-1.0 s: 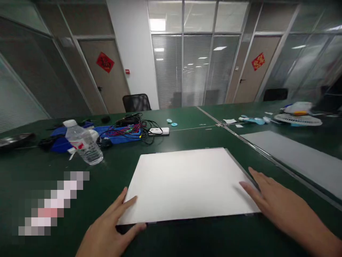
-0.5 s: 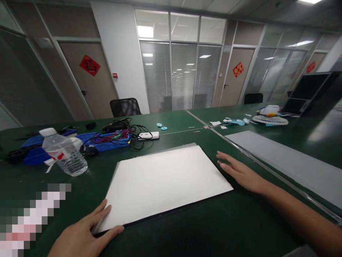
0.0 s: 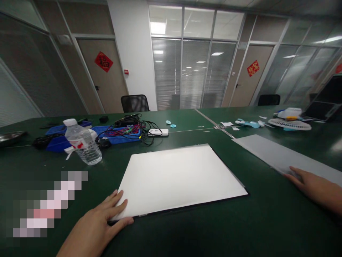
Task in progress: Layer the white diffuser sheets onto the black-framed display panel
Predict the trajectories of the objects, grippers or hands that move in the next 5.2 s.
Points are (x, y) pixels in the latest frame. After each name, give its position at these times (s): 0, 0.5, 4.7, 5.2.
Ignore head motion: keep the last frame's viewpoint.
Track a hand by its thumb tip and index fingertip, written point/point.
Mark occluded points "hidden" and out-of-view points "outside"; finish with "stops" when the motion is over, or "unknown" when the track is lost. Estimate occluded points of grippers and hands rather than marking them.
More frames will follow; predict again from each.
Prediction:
black-framed display panel: (176, 178) (176, 178) (184, 220) (172, 199)
opaque white sheet: (176, 178) (176, 178) hidden (282, 168)
gray translucent film sheet: (279, 160) (260, 158) hidden hidden
left hand: (129, 218)/(129, 201) (128, 219)/(128, 201) (145, 218)/(146, 212) (144, 251)/(148, 256)

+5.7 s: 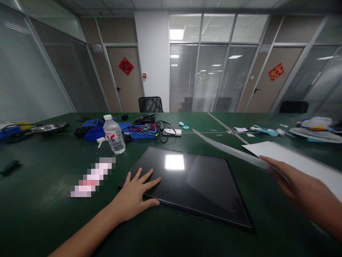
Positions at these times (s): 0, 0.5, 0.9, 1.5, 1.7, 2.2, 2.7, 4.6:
gray translucent film sheet: (251, 156) (181, 173) (181, 173) (186, 174) (186, 174) (186, 174) (186, 174) hidden
translucent white diffuser sheet: hidden (278, 159) (278, 159) (278, 159) (278, 159) (285, 158) (231, 173) (185, 174)
left hand: (159, 200)/(161, 177) (136, 193)/(129, 201) (135, 195)/(135, 185) (144, 201)/(141, 190) (144, 201)/(145, 185) (144, 203)/(146, 187) (143, 201)/(146, 188) (143, 202)/(145, 191)
right hand: (269, 175)/(261, 158) (199, 197)/(187, 188) (199, 201)/(192, 179) (245, 188)/(238, 173) (273, 172)/(281, 165) (297, 174)/(300, 173) (212, 191)/(197, 184) unknown

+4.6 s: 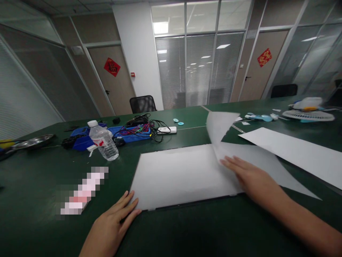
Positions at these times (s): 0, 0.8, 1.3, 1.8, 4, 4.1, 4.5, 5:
black-framed display panel: (184, 176) (184, 176) (184, 176) (184, 176) (188, 177) (191, 181) (200, 208) (258, 188)
opaque white sheet: (297, 151) (297, 151) (297, 151) (272, 143) (187, 175) (183, 184) (197, 204) (304, 193)
left hand: (138, 213)/(140, 199) (137, 211)/(135, 197) (137, 211)/(138, 201) (138, 211)/(139, 202) (136, 236)/(128, 209) unknown

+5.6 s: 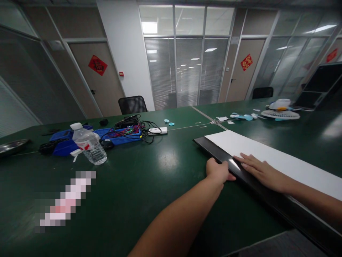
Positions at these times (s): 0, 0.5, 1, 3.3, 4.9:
black-framed display panel: (248, 175) (194, 194) (178, 180) (176, 172) (176, 172)
opaque white sheet: (273, 163) (269, 150) (265, 140) (180, 176) (174, 170)
left hand: (227, 162)/(224, 161) (156, 178)/(155, 177) (160, 202)/(150, 210) unknown

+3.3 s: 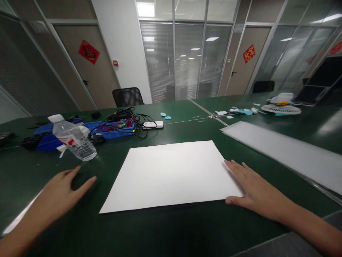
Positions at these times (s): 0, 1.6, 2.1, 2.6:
opaque white sheet: (174, 174) (168, 168) stops
gray translucent film sheet: (289, 151) (289, 151) (289, 151) (279, 146)
right hand: (226, 199)/(224, 163) (173, 193)/(164, 187) (233, 153)/(232, 140) (263, 152)/(263, 150)

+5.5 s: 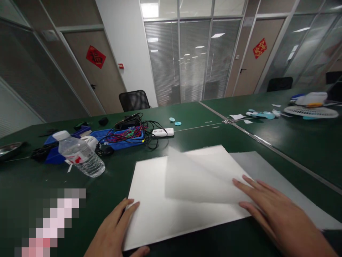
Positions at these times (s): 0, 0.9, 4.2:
black-framed display panel: (184, 193) (184, 193) (266, 197)
opaque white sheet: (182, 196) (182, 196) (298, 190)
translucent white diffuser sheet: hidden (201, 199) (311, 197)
left hand: (138, 244)/(136, 205) outside/(137, 233) (240, 164)/(236, 167)

